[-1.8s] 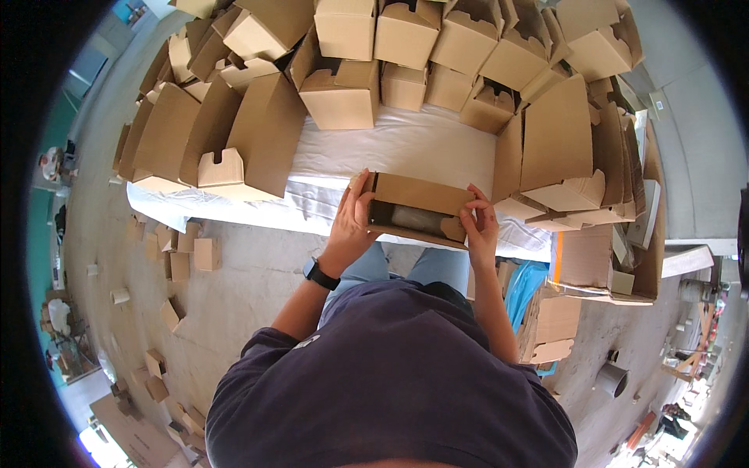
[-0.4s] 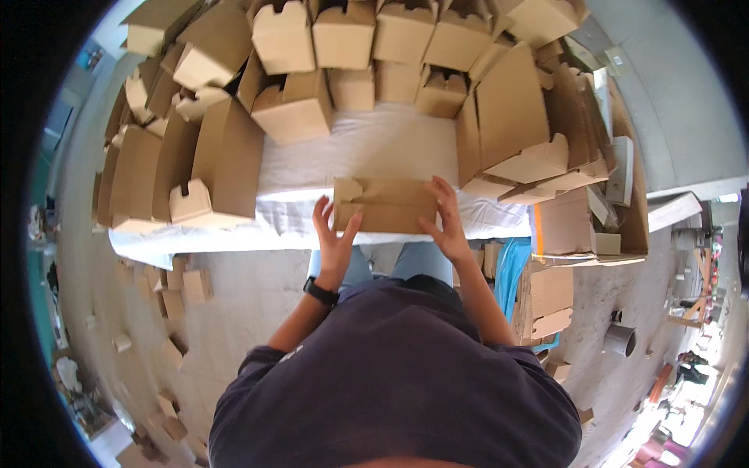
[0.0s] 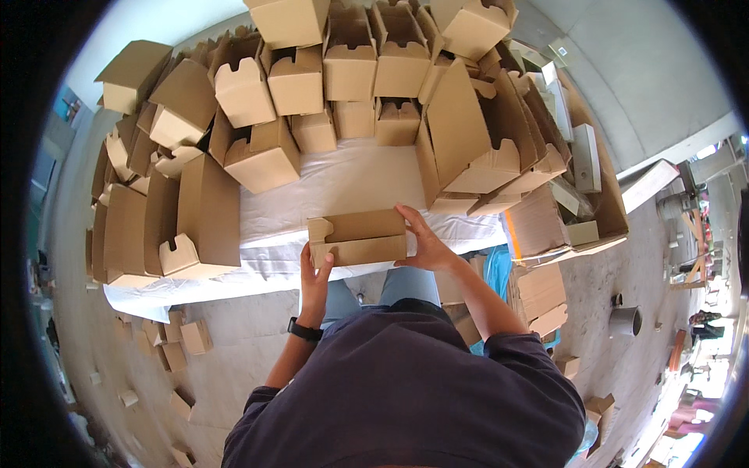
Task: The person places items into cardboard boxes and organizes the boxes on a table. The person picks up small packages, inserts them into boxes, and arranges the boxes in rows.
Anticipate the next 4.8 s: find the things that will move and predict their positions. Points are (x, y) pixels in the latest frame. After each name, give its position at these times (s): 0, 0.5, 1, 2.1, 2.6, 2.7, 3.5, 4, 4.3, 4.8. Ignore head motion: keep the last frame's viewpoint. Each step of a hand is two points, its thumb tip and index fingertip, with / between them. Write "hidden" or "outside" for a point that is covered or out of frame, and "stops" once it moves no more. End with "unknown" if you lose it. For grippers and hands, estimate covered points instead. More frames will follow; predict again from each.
small narrow cardboard box: (357, 238) (357, 235) outside outside outside (409, 8) stops
large open cardboard box: (124, 234) (124, 234) (124, 234) (124, 234) (124, 234) (124, 234) (124, 234) (108, 267) (87, 322) (307, 211)
left hand: (328, 256)/(313, 241) (315, 253)/(308, 232) (321, 257)/(305, 229) (320, 256)/(304, 228) (318, 255)/(302, 228) (320, 254)/(303, 228) (133, 266)/(116, 285) (109, 299)/(110, 302) (98, 391)/(94, 386) (241, 283)/(236, 269)
right hand: (397, 266)/(394, 208) (391, 271)/(399, 218) (407, 8)/outside (386, 1)/outside (381, 2)/outside (389, 2)/outside (358, 184)/(357, 155) (378, 232)/(376, 209) (389, 244)/(389, 224) (436, 252)/(438, 235)

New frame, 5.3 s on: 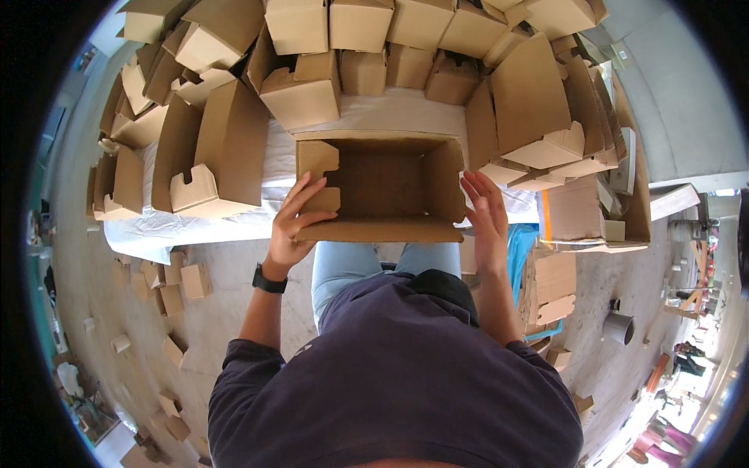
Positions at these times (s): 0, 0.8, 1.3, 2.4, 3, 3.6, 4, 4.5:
large open cardboard box: (380, 187) (391, 182) (376, 166) (374, 174) (389, 152) (388, 143) (390, 138) (399, 134)
left hand: (330, 233)/(333, 211) (343, 199)/(327, 151) (269, 181)/(263, 154) (337, 222)/(329, 200) (346, 207)/(338, 196) (356, 197)/(345, 185) (359, 191)/(347, 175) (362, 191)/(350, 182)
right hand: (475, 199)/(479, 174) (475, 179)/(474, 170) (477, 180)/(471, 171) (448, 203)/(454, 170) (422, 136)/(419, 101) (403, 112)/(401, 88) (396, 192)/(403, 176) (400, 184)/(408, 178)

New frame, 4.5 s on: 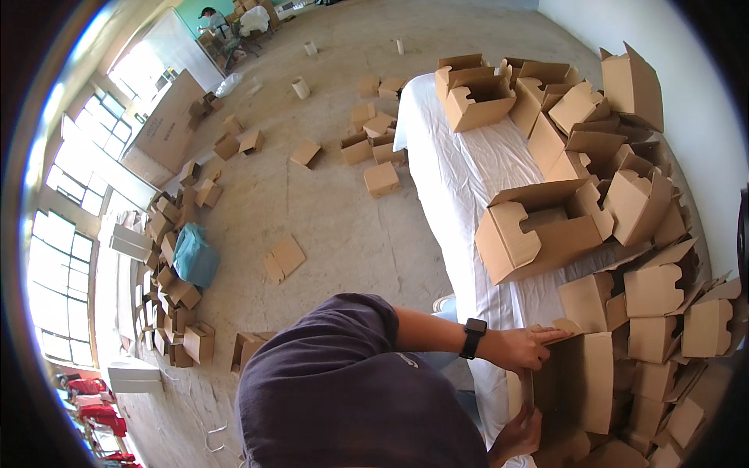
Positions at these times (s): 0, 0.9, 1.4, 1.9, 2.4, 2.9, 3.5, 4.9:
large open cardboard box: (565, 392) (561, 386) (560, 379) (561, 375) (561, 388) (562, 388) (565, 392) (559, 383)
white rectangular package: outside outside outside outside outside outside outside (602, 417)
left hand: (520, 379)/(527, 368) (523, 360)/(532, 352) (515, 358)/(525, 352) (517, 356)/(528, 348) (515, 366)/(524, 356) stops
right hand: (527, 405)/(532, 408) outside unknown

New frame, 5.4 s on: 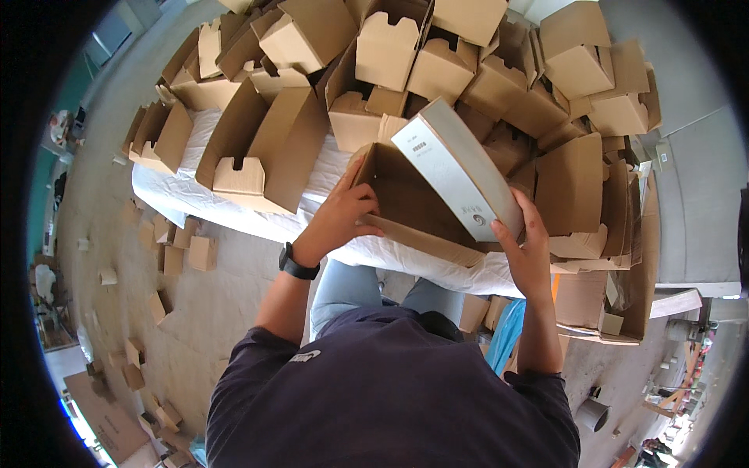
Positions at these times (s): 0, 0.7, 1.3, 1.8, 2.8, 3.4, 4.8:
white rectangular package: (458, 171) (434, 175) (426, 195) (420, 205) (420, 214) stops
right hand: (493, 225)/(511, 191) (481, 211)/(492, 177) (464, 205)/(472, 179) (454, 205)/(466, 194) (516, 190)/(510, 168) (542, 234)/(565, 218) (516, 255)/(526, 241)

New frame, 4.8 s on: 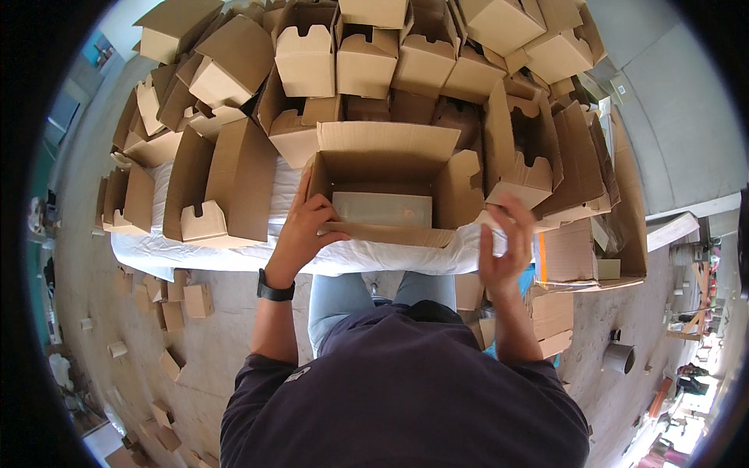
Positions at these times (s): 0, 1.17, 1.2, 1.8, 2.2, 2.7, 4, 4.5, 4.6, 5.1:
large open cardboard box: (392, 187) (388, 187) (390, 187) (384, 193) (383, 198) (377, 208) (381, 211) (383, 197) (382, 195) (388, 196)
left hand: (343, 236)/(332, 223) (342, 239)/(329, 225) (343, 239)/(330, 225) (343, 230)/(334, 225) (347, 227)/(334, 223) (345, 229)/(331, 222) (313, 258)/(318, 198) (323, 216)/(316, 195) (325, 210)/(314, 190) (347, 237)/(301, 217)
right hand: (484, 226)/(489, 209) (475, 201)/(461, 182) (476, 199)/(462, 181) (438, 191)/(458, 154) (438, 183)/(466, 134) (438, 211)/(438, 190) (445, 242)/(439, 186) (440, 210)/(449, 176) (439, 206)/(454, 173) (476, 188)/(460, 163)

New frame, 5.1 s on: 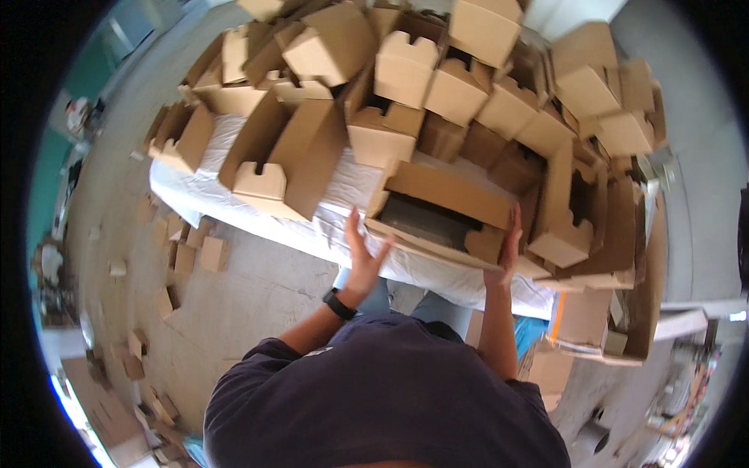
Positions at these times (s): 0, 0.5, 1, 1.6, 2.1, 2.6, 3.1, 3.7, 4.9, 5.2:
large open cardboard box: (440, 216) (424, 224) (421, 224) (414, 223) (219, 177) (172, 180) (214, 170) (236, 147) (221, 138) (221, 138)
small open cardboard box: (180, 136) (180, 136) (180, 136) (180, 136) (180, 136) (180, 136) (180, 136) (180, 136) (146, 177) (102, 193)
left hand: (391, 242)/(353, 210) (387, 235)/(356, 213) (424, 311)/(387, 247) (405, 312)/(375, 246) (241, 286)/(224, 246) (172, 240)/(174, 224) (202, 220)/(207, 200) (212, 190)/(221, 168) (162, 193)/(136, 196) (130, 219)/(99, 229)
right hand: (521, 233)/(513, 206) (467, 261)/(481, 238) (461, 258)/(467, 240) (433, 310)/(456, 255) (291, 298)/(288, 210) (198, 246)/(200, 189) (241, 263)/(236, 217) (306, 278)/(296, 249) (335, 291)/(327, 274) (349, 304)/(343, 289)

